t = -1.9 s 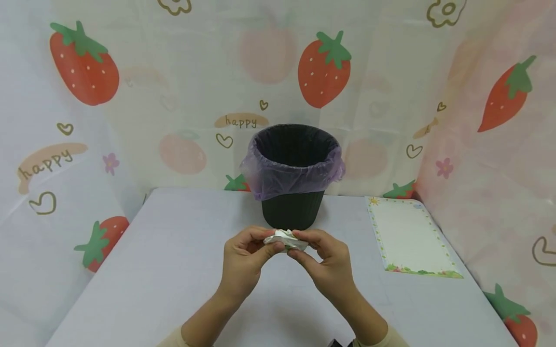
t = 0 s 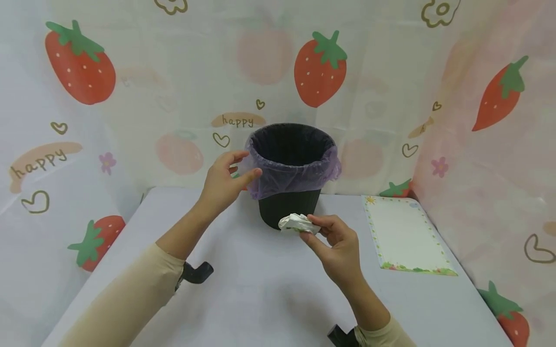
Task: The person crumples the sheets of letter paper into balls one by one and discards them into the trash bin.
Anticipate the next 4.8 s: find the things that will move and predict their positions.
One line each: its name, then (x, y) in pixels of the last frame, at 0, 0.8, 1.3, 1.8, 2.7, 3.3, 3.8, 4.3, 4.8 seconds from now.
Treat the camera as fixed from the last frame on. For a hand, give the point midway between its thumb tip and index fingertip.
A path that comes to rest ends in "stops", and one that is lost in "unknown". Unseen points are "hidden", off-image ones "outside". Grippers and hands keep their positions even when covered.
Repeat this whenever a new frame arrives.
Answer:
crumpled white paper ball: (298, 224) (300, 221) (300, 222) (308, 207) (310, 133) (301, 102) (296, 102) (300, 107) (286, 163)
left hand: (254, 163) (261, 146) stops
right hand: (301, 225) (302, 222) (301, 222) (310, 209) (311, 136) (300, 107) (294, 105) (298, 108) (295, 113)

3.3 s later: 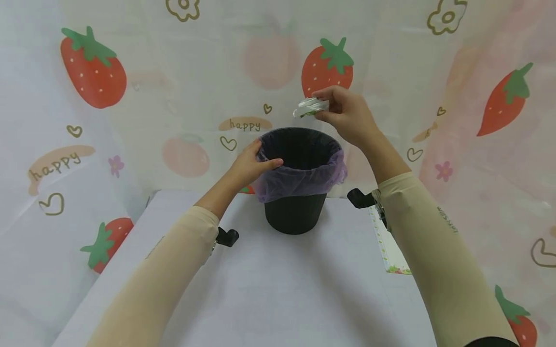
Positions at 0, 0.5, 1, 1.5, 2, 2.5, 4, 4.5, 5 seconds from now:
crumpled white paper ball: (310, 107) (304, 107) (308, 112) (293, 167) hidden hidden hidden hidden hidden
right hand: (309, 112) (302, 110) (305, 113) (302, 118) (303, 122) (312, 131) (352, 170) (368, 190) (389, 208)

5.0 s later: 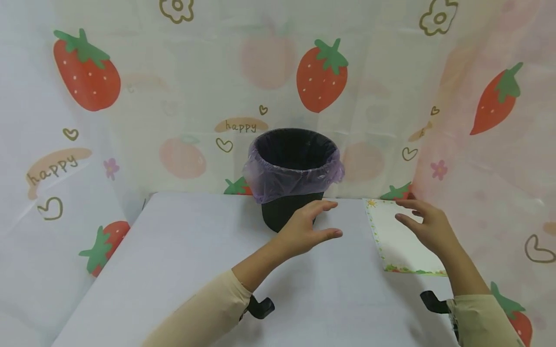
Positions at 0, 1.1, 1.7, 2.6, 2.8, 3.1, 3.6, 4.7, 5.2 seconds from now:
letter paper with colorful sun and grass border: (405, 239) (405, 239) (402, 237) (379, 248) (377, 249) (369, 252) (362, 262) (355, 276) (355, 273)
left hand: (332, 216) (348, 234) (350, 241) (352, 254) (350, 257) (343, 260) (331, 267) (317, 285) (317, 286)
right hand: (384, 207) (400, 244) (393, 254) (373, 265) (372, 267) (371, 261) (372, 239) (366, 240) (364, 239)

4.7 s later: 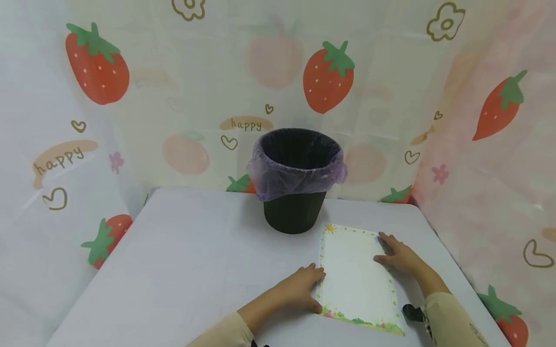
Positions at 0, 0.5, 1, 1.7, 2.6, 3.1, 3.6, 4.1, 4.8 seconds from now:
letter paper with colorful sun and grass border: (356, 275) (356, 272) (357, 273) (359, 270) (367, 252) (358, 239) (328, 227) (309, 234) (302, 219)
left hand: (317, 284) (317, 284) (317, 284) (317, 282) (317, 255) (304, 246) (277, 241) (275, 240) (276, 221)
right hand: (366, 241) (365, 240) (378, 230) (379, 243) (398, 235) (390, 228) (360, 219) (334, 216) (330, 212)

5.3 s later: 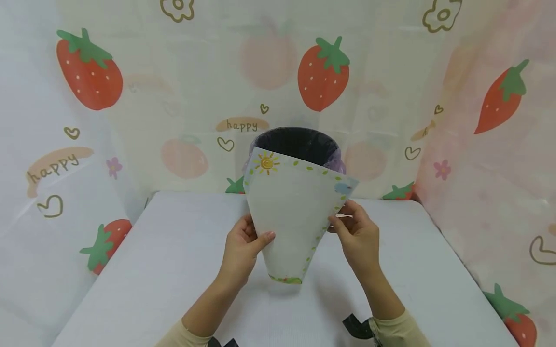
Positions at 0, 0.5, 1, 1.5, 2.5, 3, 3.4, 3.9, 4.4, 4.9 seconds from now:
letter paper with colorful sun and grass border: (294, 217) (292, 218) (292, 229) (293, 224) (298, 237) (296, 233) (292, 228) (297, 243) (295, 244) (299, 237)
left hand: (268, 219) (270, 220) (269, 219) (270, 217) (292, 243) (283, 238) (277, 236) (282, 233) (278, 231) (286, 232)
right hand: (326, 208) (308, 217) (298, 234) (292, 241) (299, 249) (295, 247) (301, 232) (295, 239) (288, 243) (291, 237)

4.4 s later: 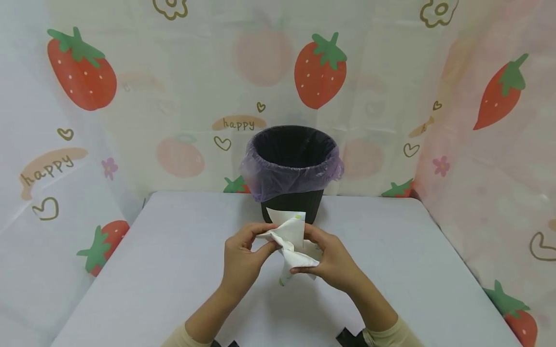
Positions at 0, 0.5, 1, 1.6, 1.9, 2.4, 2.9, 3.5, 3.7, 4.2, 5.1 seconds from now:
letter paper with colorful sun and grass border: (293, 244) (298, 237) (298, 239) (303, 240) (302, 239) (299, 237) (282, 231) (287, 246) (289, 245) stops
left hand: (276, 231) (284, 232) (287, 237) (287, 238) (284, 235) (291, 239) (279, 235) (281, 238) (280, 233) (287, 240) (286, 237)
right hand: (286, 244) (289, 237) (291, 239) (293, 238) (291, 238) (297, 236) (285, 238) (280, 241) (281, 241) (288, 243) (290, 232)

